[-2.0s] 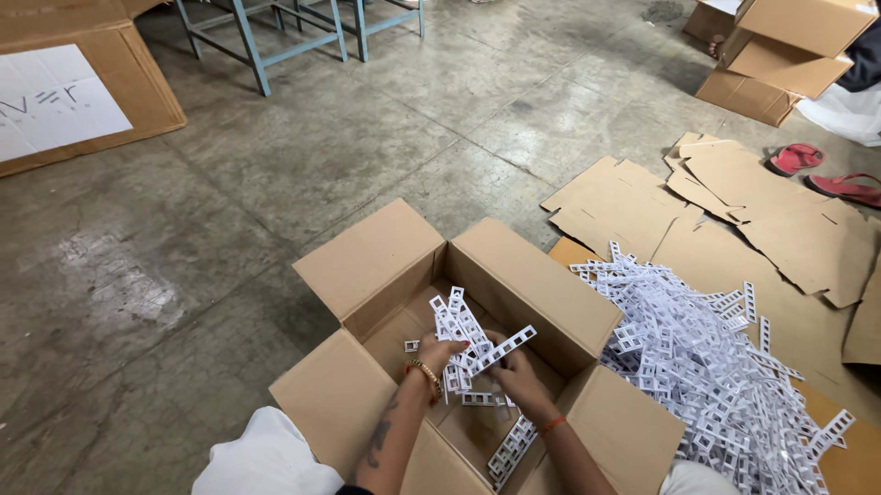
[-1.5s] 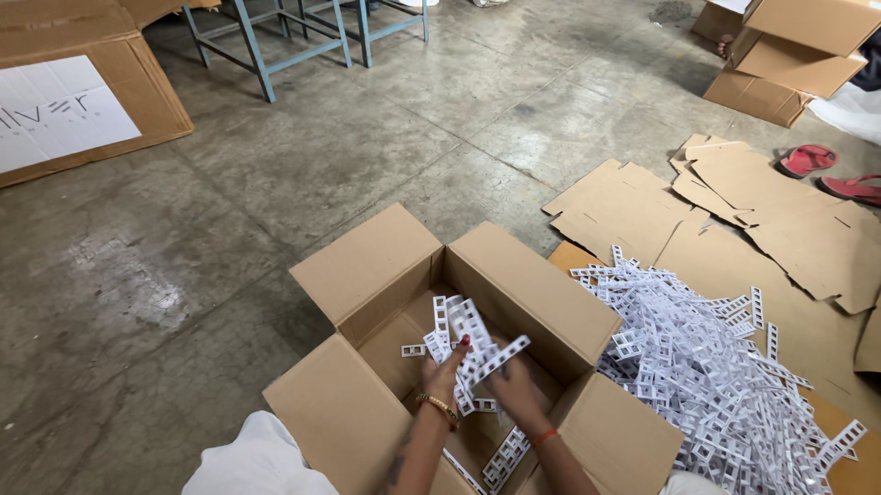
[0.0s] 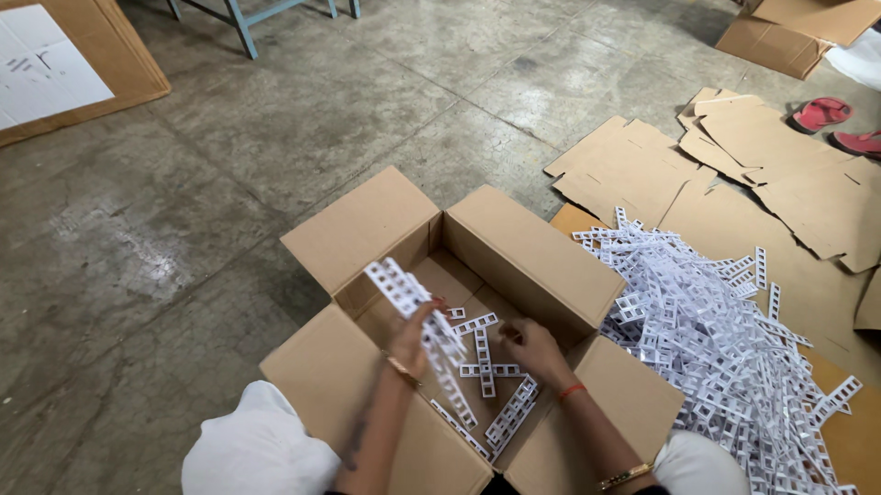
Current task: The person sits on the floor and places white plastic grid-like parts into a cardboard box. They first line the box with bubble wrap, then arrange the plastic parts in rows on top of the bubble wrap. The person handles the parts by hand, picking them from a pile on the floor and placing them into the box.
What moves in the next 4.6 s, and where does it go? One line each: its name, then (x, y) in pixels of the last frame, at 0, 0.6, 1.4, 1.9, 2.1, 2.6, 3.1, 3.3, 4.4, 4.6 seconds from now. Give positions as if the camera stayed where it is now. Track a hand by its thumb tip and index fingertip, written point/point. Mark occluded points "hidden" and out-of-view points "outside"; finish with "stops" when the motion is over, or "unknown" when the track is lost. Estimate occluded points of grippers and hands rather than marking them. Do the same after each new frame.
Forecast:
bunch of white plastic strips: (420, 313) (390, 310) (406, 312) (407, 315) (409, 314) (407, 318) (396, 312) stops
left hand: (440, 306)/(438, 303) (396, 296)/(390, 286) (417, 301)/(413, 290) (416, 302)/(411, 291) (413, 302)/(410, 290) (415, 305)/(411, 292) (393, 300)/(391, 284) stops
right hand: (499, 338)/(502, 328) (484, 377)/(481, 359) (507, 418)/(470, 379) (495, 404)/(476, 370) (497, 406)/(477, 362) (499, 378)/(490, 357) (456, 335)/(445, 303) (461, 347)/(448, 324) (474, 347)/(469, 341) (468, 345)/(469, 342)

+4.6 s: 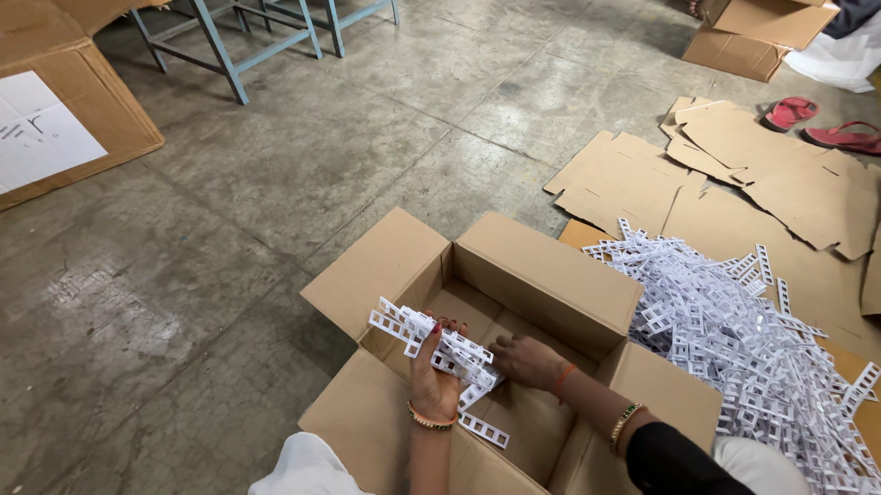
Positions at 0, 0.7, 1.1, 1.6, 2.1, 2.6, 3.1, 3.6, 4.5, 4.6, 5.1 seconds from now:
bunch of white plastic strips: (438, 344) (440, 346) (437, 345) (459, 334) (466, 351) (500, 372) (523, 380) (510, 387) (531, 398) stops
left hand: (438, 331)/(430, 315) (442, 330)/(434, 315) (443, 332)/(434, 317) (487, 336)/(473, 327) (483, 340)/(469, 328) (518, 363)/(498, 340) (546, 387)/(535, 360) (527, 370)/(515, 361) (543, 382)/(530, 368) (544, 388)/(529, 371) (548, 382)/(537, 369)
right hand: (502, 369)/(502, 366) (504, 371)/(489, 356) (520, 349)/(509, 338) (495, 353)/(496, 333) (487, 380)/(484, 343) (531, 377)/(526, 351) (551, 382)/(544, 370) (599, 357)/(587, 355) (567, 395)/(573, 372) (555, 405)/(565, 372) (553, 413)/(558, 374)

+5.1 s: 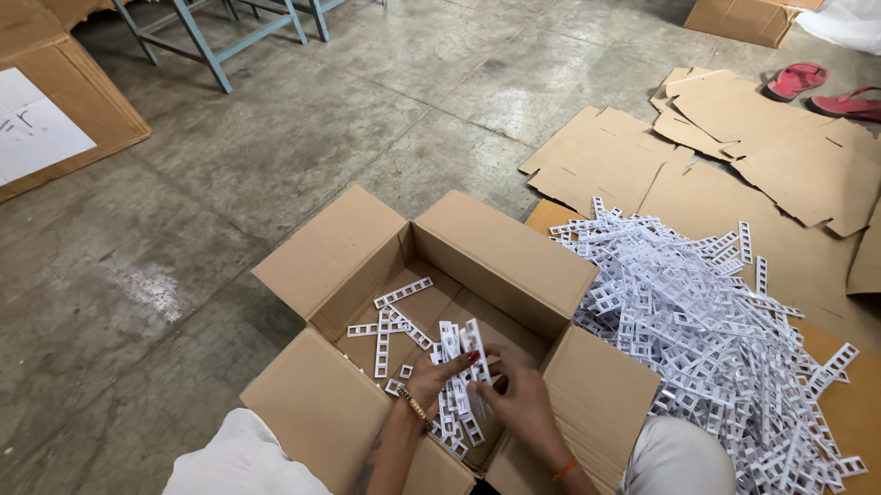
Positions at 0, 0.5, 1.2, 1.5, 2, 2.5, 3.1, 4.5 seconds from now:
left hand: (471, 357)/(468, 345) (451, 348)/(453, 341) (462, 357)/(465, 336) (459, 356)/(462, 338) (465, 356)/(466, 341) (446, 347)/(445, 338) (460, 359)/(462, 350) (438, 343)/(430, 341)
right hand: (469, 387)/(481, 349) (578, 339)/(583, 318) (458, 391)/(480, 347) (459, 387)/(477, 340) (482, 378)/(486, 351) (640, 330)/(639, 321) (460, 390)/(475, 357) (662, 335)/(680, 328)

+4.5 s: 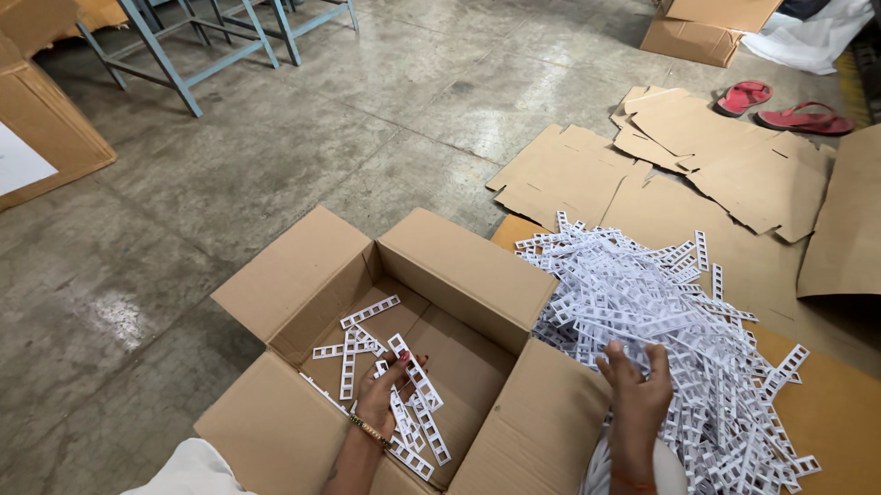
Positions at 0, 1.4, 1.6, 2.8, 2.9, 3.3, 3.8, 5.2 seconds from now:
bunch of white plastic strips: (409, 389) (455, 369) (559, 339) hidden hidden hidden hidden hidden
white plastic grid strip: (369, 311) (369, 311) (369, 311) (525, 340) (513, 342) (706, 367) hidden hidden
white plastic grid strip: (348, 364) (348, 364) (359, 356) (429, 303) (475, 337) hidden hidden hidden
left hand: (406, 359)/(399, 357) (383, 341)/(416, 336) (366, 333)/(386, 332) (426, 316)/(422, 314) (460, 349)/(464, 344) (388, 355)/(402, 333) (364, 367)/(355, 344) (418, 410)/(427, 387)
right hand: (618, 342)/(636, 335) (450, 391)/(455, 374) (549, 356)/(555, 352) (506, 360)/(511, 347) (499, 362)/(505, 343) (689, 366)/(704, 371) (669, 371)/(708, 364) (642, 371)/(713, 353)

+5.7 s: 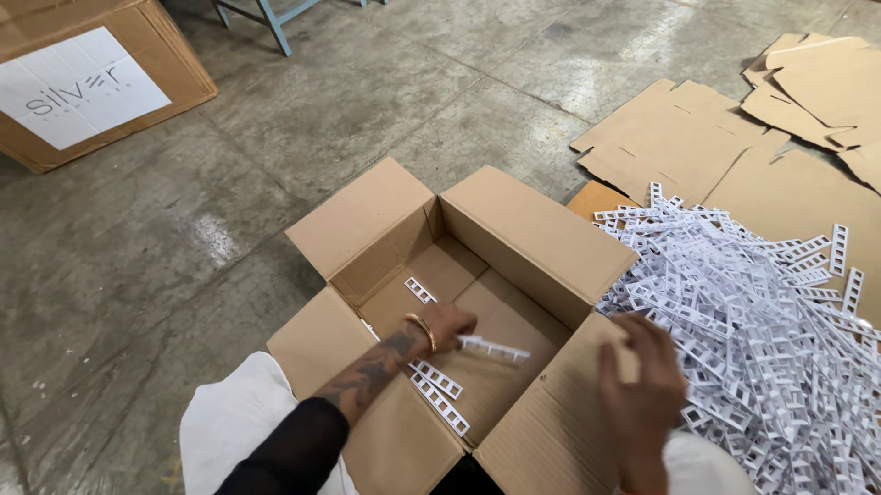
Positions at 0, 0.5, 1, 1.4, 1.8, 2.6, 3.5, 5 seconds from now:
open cardboard box: (461, 316) (461, 316) (461, 316) (461, 316) (461, 316) (461, 316) (461, 316) (431, 315)
white plastic grid strip: (493, 349) (596, 331) hidden hidden hidden hidden hidden hidden
pair of white plastic grid strips: (438, 393) (438, 393) (460, 410) (482, 335) (539, 310) hidden hidden hidden
white plastic grid strip: (424, 294) (424, 294) (424, 294) (424, 294) (424, 294) (432, 319) (406, 335) (439, 304)
left hand: (464, 347)/(468, 332) (524, 332)/(524, 299) (445, 385)/(456, 377) (485, 334)/(488, 326) (541, 315)/(536, 300) (407, 332)/(439, 309) (418, 326)/(417, 314) (401, 426)/(414, 369)
right hand: (606, 341)/(619, 320) (611, 330)/(595, 322) (799, 375)/(826, 397) (724, 351)/(749, 340) (523, 339)/(549, 294) (738, 365)/(797, 360) (635, 427)/(627, 401) (448, 310)/(454, 295)

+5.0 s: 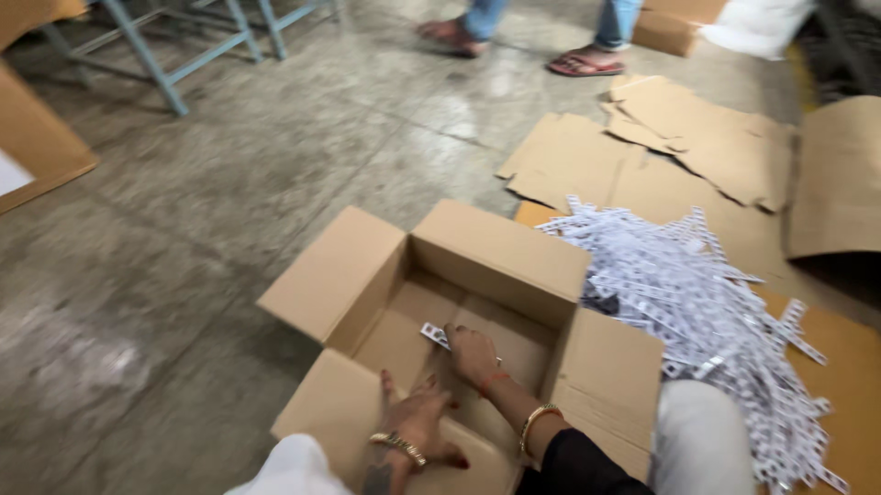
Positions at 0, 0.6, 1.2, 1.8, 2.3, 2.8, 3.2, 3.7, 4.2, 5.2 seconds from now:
open cardboard box: (454, 351) (456, 338) (466, 344) (480, 351) (464, 370) (415, 355) (423, 344) (456, 373) (458, 350) (448, 331)
white bubble wrap sheets: hidden hidden outside outside (575, 359) (266, 323) (257, 341) (353, 308) (426, 341) (459, 340)
right hand: (450, 347)/(452, 330) (774, 340)/(785, 312) outside outside (670, 329)/(645, 314) (479, 415)/(467, 378) (492, 420)/(475, 381) (561, 439)/(536, 427) (544, 424)/(525, 410) (536, 294)/(530, 292)

